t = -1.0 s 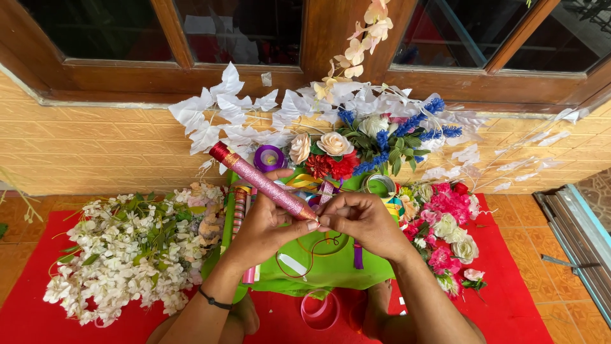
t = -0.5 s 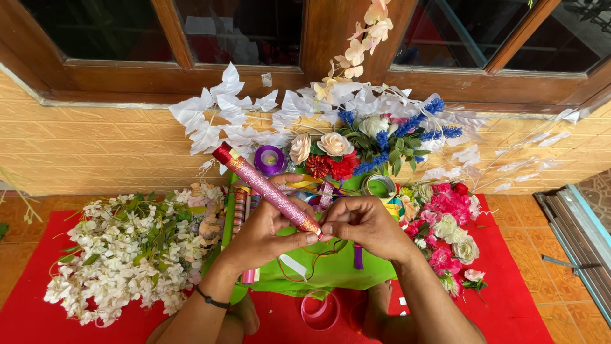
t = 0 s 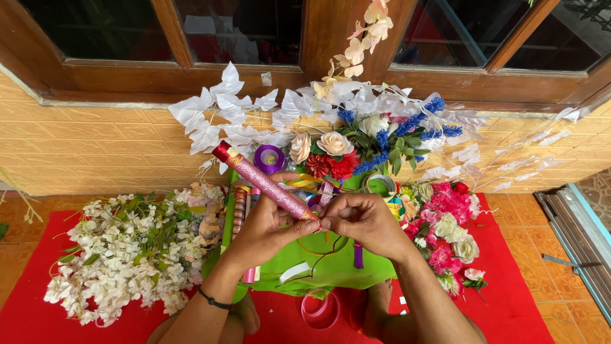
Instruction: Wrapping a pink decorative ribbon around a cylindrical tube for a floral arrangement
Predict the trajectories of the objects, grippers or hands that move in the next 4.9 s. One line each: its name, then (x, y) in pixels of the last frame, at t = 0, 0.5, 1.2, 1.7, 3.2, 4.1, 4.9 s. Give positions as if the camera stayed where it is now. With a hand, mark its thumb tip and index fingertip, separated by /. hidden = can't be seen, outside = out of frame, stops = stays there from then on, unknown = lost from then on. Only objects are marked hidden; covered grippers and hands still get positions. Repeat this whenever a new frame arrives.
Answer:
pink glitter tube with red ends: (266, 185) (267, 187) (270, 188) (272, 191) (276, 188) (287, 172) (303, 163)
left hand: (316, 228)/(301, 176) (317, 232)/(304, 179) (316, 230)/(305, 180) (315, 235)/(307, 187) (306, 209)/(302, 187) (309, 208)/(285, 169) (318, 219)/(301, 173)
right hand: (325, 225)/(326, 222) (326, 225)/(330, 223) (327, 227)/(331, 225) (323, 237)/(326, 234) (327, 228)/(330, 227) (312, 229)/(315, 228) (316, 229)/(320, 228)

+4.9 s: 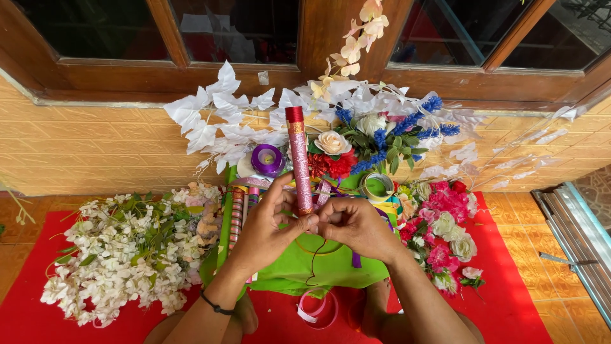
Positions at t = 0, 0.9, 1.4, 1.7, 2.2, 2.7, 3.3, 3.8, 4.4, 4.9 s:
pink glitter tube with red ends: (300, 162) (302, 171) (302, 173) (302, 173) (303, 174) (302, 171) (297, 176) (294, 172) (297, 172) (298, 178)
left hand: (315, 219)/(298, 173) (313, 218)/(310, 191) (314, 218)/(314, 184) (312, 215)/(313, 187) (310, 213)/(317, 185) (314, 220)/(310, 177) (312, 222)/(313, 180) (312, 215)/(308, 178) (312, 219)/(311, 181) (308, 218)/(314, 181)
right hand: (314, 228)/(317, 227) (312, 236)/(315, 233) (314, 238)/(316, 236) (310, 238)/(314, 237) (312, 240)/(317, 239) (312, 235)/(316, 234) (313, 239)/(317, 240) (311, 235)/(315, 235) (315, 235)/(318, 235) (318, 243)/(319, 243)

